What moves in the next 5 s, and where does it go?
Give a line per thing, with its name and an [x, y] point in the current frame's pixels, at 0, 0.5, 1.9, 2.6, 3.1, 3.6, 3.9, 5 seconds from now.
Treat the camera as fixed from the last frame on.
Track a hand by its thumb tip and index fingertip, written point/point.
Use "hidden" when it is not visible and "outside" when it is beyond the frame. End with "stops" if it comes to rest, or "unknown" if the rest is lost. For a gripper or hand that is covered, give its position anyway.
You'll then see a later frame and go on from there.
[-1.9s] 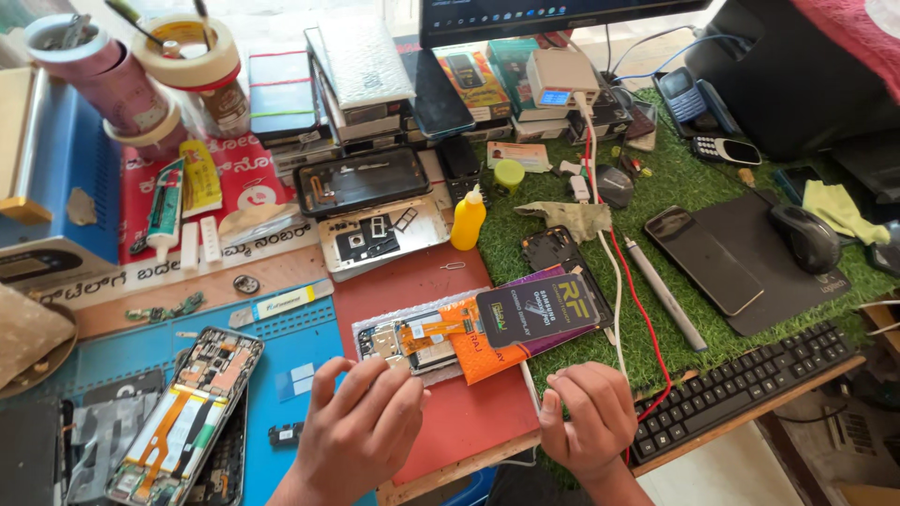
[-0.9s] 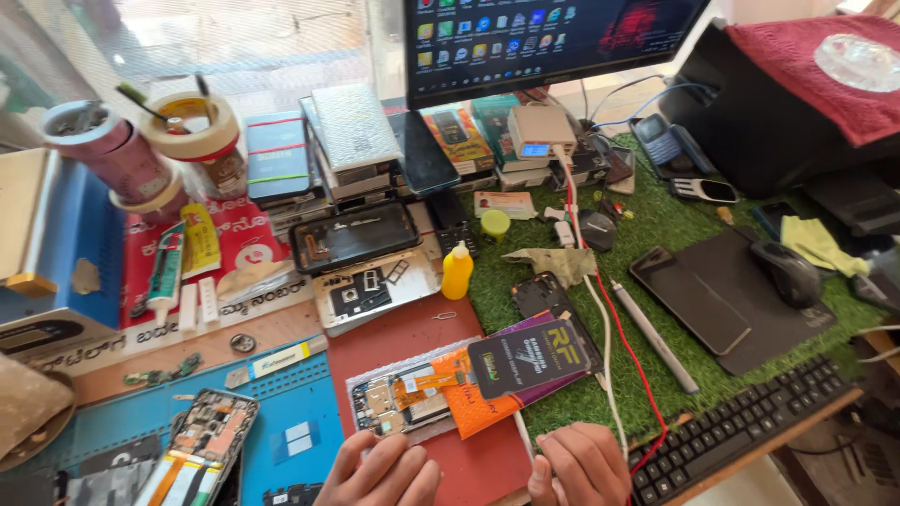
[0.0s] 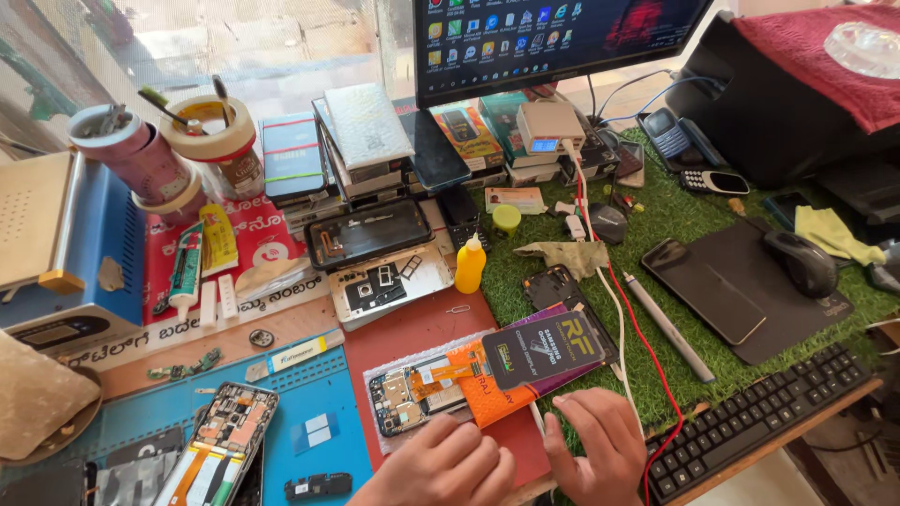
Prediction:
left hand: [493, 469]/[490, 455] [486, 442]/[471, 449] [495, 446]/[471, 450] [496, 450]/[466, 456] [495, 453]/[467, 458] [485, 451]/[466, 458] [471, 455]/[465, 454] [463, 452]/[463, 440]
right hand: [553, 409]/[562, 398] [564, 373]/[572, 358] [536, 387]/[556, 347] stops

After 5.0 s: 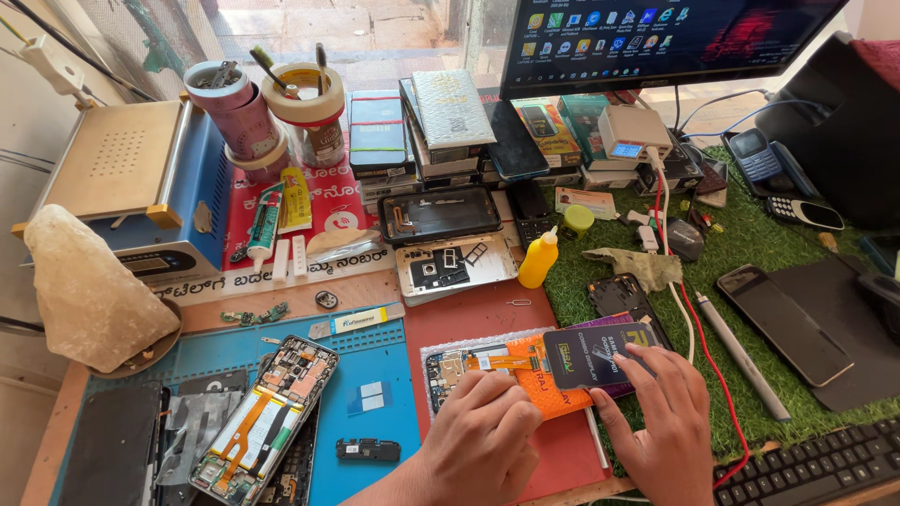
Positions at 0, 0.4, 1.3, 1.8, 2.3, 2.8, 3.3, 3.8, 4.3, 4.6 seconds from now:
left hand: [522, 442]/[525, 429] [535, 435]/[539, 430] [529, 445]/[555, 427] [528, 444]/[554, 428] [518, 446]/[532, 423] [498, 404]/[507, 381] [532, 413]/[531, 389] [540, 421]/[533, 410] [533, 408]/[528, 397] [513, 391]/[512, 373]
right hand: [598, 394]/[622, 360] [599, 393]/[623, 359] [599, 393]/[621, 358] [600, 394]/[623, 359] [600, 392]/[622, 357] [599, 393]/[621, 357] [598, 393]/[622, 357] [631, 378]/[642, 361] [628, 381]/[641, 365] [623, 385]/[635, 368]

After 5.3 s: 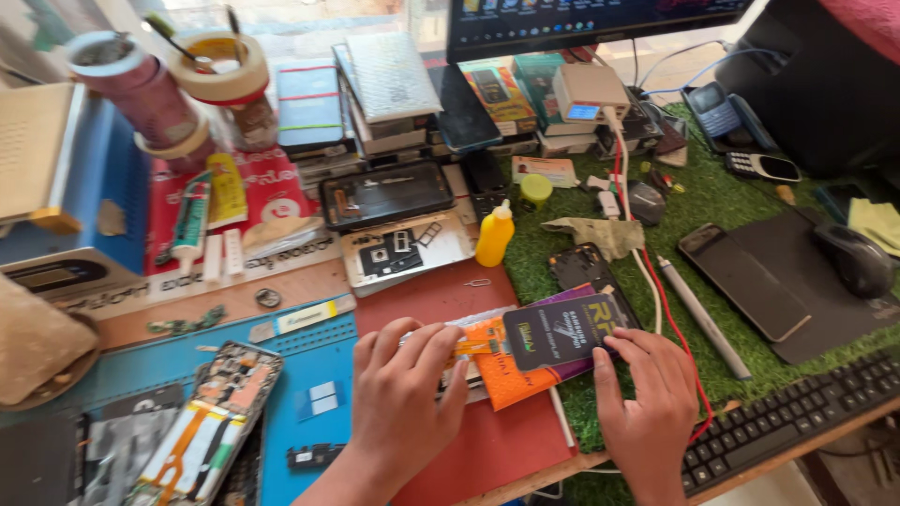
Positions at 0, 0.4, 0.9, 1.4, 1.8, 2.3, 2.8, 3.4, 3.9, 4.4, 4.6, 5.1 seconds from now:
left hand: [461, 365]/[457, 332] [466, 361]/[456, 331] [465, 363]/[452, 316] stops
right hand: [599, 355]/[612, 343] [583, 366]/[591, 339] [580, 365]/[597, 339] [565, 379]/[583, 345] [563, 373]/[585, 342] [558, 379]/[585, 342] [560, 378]/[584, 343] [561, 377]/[581, 345] [563, 377]/[579, 348] [560, 379]/[585, 346] [557, 383]/[583, 344] [553, 385]/[580, 339]

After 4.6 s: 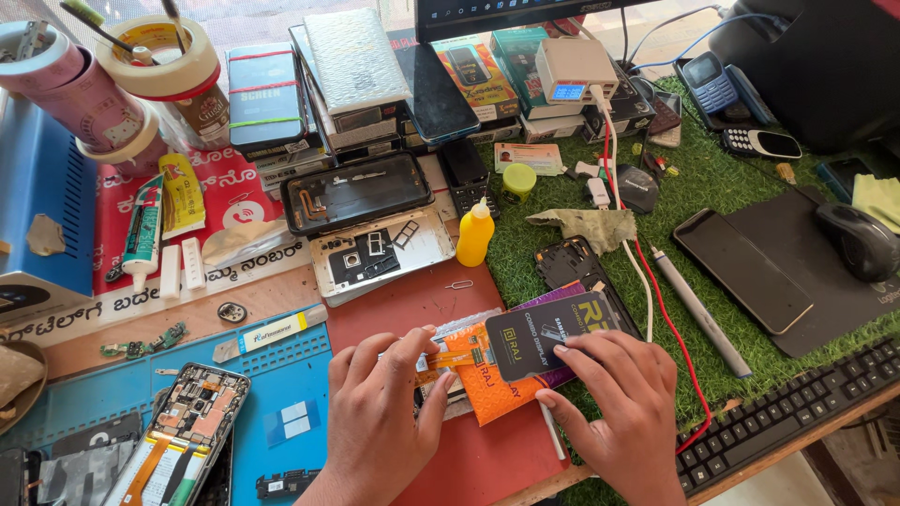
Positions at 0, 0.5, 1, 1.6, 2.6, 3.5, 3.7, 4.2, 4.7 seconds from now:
right hand: [540, 393]/[566, 351] [535, 396]/[563, 345] [534, 398]/[561, 344] [532, 401]/[570, 335] [540, 389]/[585, 346] [586, 360]/[587, 342] [581, 362]/[582, 344] [574, 369]/[583, 349] [575, 369]/[586, 351]

